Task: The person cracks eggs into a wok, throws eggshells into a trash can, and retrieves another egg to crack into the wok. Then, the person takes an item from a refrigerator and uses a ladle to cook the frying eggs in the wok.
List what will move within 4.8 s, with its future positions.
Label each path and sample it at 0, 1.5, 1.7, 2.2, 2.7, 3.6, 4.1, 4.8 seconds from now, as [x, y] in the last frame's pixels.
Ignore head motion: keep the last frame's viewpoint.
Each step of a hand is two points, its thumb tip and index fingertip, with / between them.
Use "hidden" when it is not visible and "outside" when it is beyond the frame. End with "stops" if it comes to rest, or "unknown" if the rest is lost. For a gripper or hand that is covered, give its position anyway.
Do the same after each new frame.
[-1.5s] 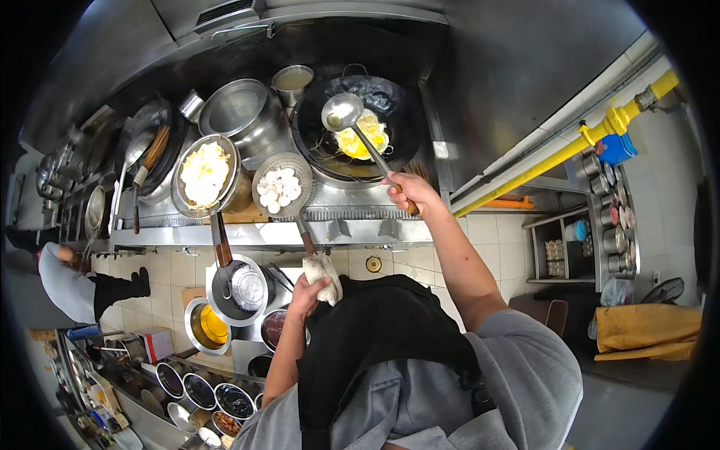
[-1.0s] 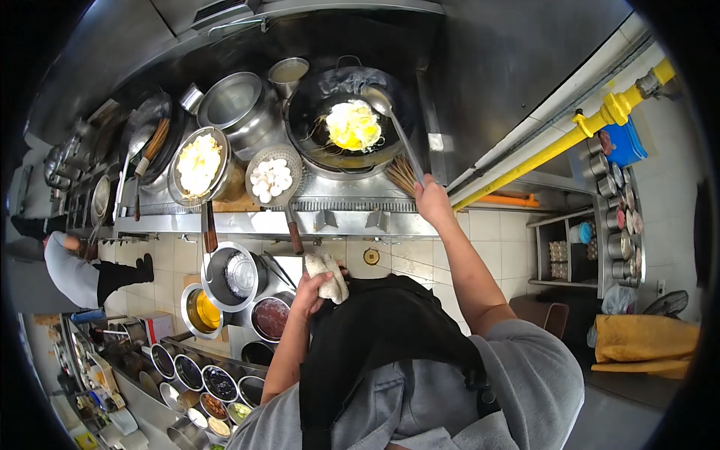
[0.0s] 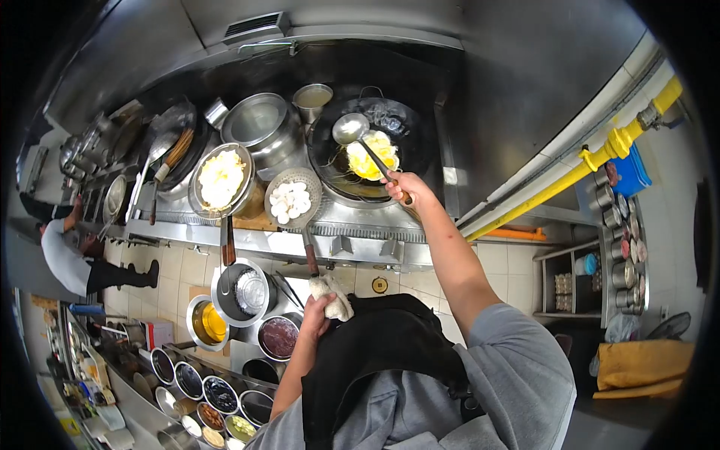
long steel ladle: [369, 151] [437, 184] [440, 182] [433, 175] [435, 177] [372, 132] [364, 140] [382, 159]
white cloth: [332, 297] [388, 270] [380, 262] [385, 265] [382, 279] [354, 270] [341, 272] [348, 278]
left hand: [332, 295]/[333, 288] [396, 264]/[399, 273] [389, 261]/[387, 267] [395, 276]/[389, 281] [392, 278]/[394, 271] [359, 270]/[362, 261] [348, 273]/[351, 266] [354, 277]/[357, 272]
right hand: [389, 172]/[386, 181] [427, 230]/[425, 238] [428, 231]/[426, 239] [422, 226]/[420, 232] [427, 238]/[425, 245] [385, 170]/[391, 177] [375, 172]/[379, 181] [403, 202]/[405, 212]

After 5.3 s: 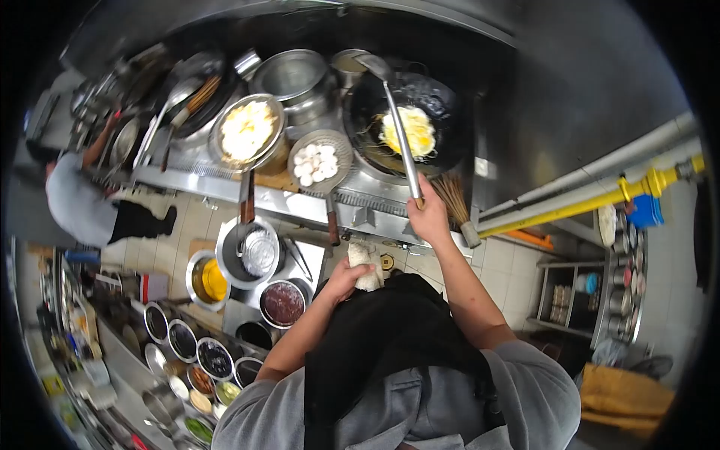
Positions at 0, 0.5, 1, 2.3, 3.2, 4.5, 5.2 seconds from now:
white cloth: [366, 267] [362, 401] outside outside hidden hidden hidden
left hand: [372, 267]/[374, 256] [362, 353]/[353, 340] [411, 431]/[401, 424] outside unknown
right hand: [414, 197]/[422, 172] [347, 204]/[351, 194] [337, 288]/[332, 275] outside outside outside outside

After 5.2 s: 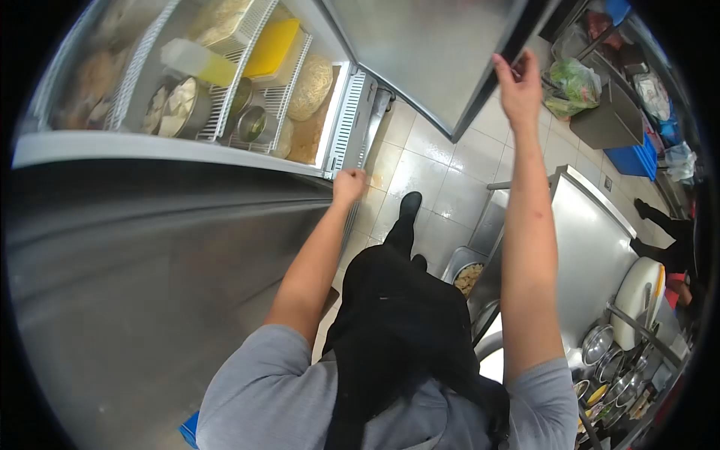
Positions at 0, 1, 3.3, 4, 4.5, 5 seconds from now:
white cloth: hidden hidden [495, 446] [516, 395] [504, 408] outside
glass refrigerator door: [433, 51] [447, 44] hidden hidden hidden hidden
left hand: [360, 169]/[361, 176] [321, 85]/[321, 86] [322, 192]/[273, 177] [525, 404]/[522, 401] [513, 414]/[511, 409] outside
right hand: [495, 57]/[515, 49] [524, 50]/[531, 47] [368, 397]/[370, 383] outside outside outside

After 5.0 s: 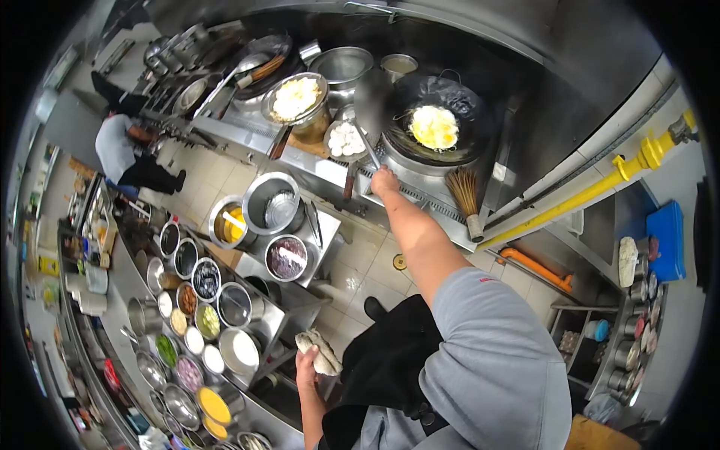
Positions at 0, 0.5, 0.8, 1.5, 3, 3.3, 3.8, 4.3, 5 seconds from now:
long steel ladle: [362, 137] [384, 104] [447, 106] [457, 105] [437, 106] [444, 123] [470, 121] [445, 111] [453, 116]
white cloth: [319, 352] [349, 281] [389, 214] [427, 164] [377, 196] [382, 197] [393, 198] [378, 201] [389, 200]
left hand: [314, 348]/[313, 339] [351, 274]/[353, 271] [395, 211]/[393, 210] [424, 154]/[424, 156] [380, 193]/[381, 195] [385, 195]/[389, 195] [396, 199]/[398, 196] [383, 203]/[386, 199] [393, 198]/[396, 198]
right hand: [379, 174]/[384, 168] [397, 167]/[400, 170] [461, 147]/[461, 155] [464, 136]/[470, 143] [451, 137]/[447, 144] [460, 162]/[458, 172] [474, 163]/[480, 169] [449, 136]/[450, 145] [469, 163]/[470, 171]

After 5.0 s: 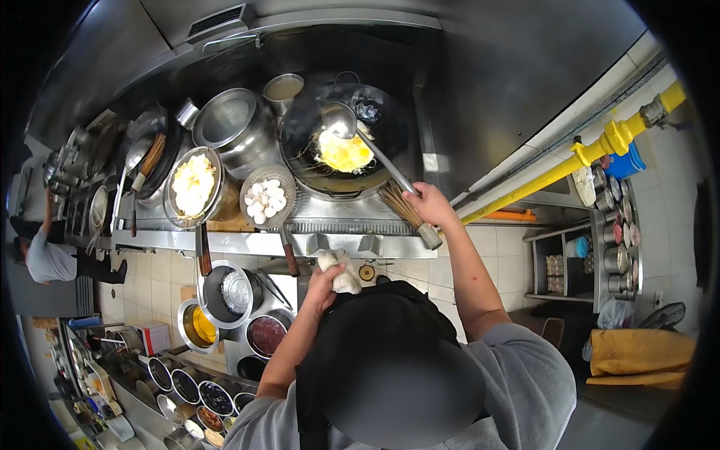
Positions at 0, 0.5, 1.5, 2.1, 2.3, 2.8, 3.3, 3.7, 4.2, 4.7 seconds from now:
long steel ladle: [367, 143] [385, 134] [389, 140] [383, 162] [382, 163] [387, 154] [370, 142] [369, 136] [349, 138] [352, 155]
right hand: [405, 196]/[409, 200] [407, 172]/[414, 173] [408, 183]/[415, 183] [394, 208]/[398, 216] [390, 211]/[395, 219] [398, 201]/[405, 205] [381, 180]/[390, 184] [394, 174]/[402, 175] [400, 160]/[393, 146] [425, 169]/[406, 157]

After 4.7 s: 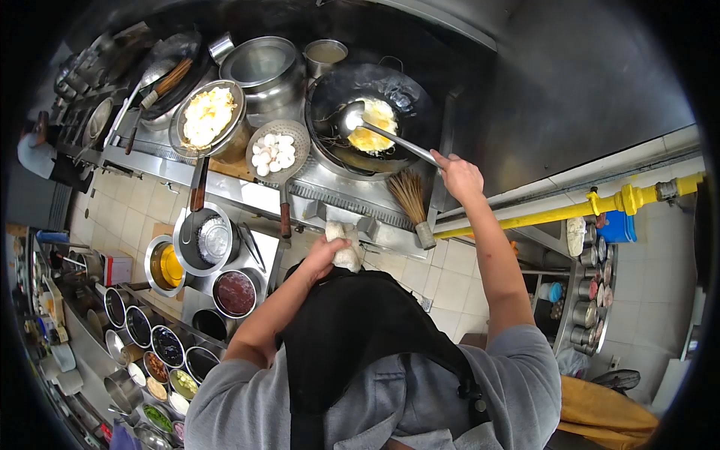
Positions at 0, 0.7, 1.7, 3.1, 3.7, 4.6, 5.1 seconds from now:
long steel ladle: [385, 134] [390, 140] [393, 135] [410, 116] [429, 145] [421, 134] [428, 141]
white cloth: [343, 245] [347, 248] [346, 249] [338, 253] [352, 249] [358, 178] [364, 180]
left hand: [348, 240]/[349, 235] [351, 244]/[353, 237] [351, 246]/[352, 238] [343, 247]/[344, 240] [356, 244]/[356, 240] [359, 163]/[363, 165] [362, 166]/[364, 172]
right hand: [450, 171]/[436, 153] [469, 173]/[448, 154] [463, 183]/[448, 162] [420, 158]/[414, 161] [434, 204]/[438, 205] [424, 179]/[421, 184] [426, 193]/[432, 197]

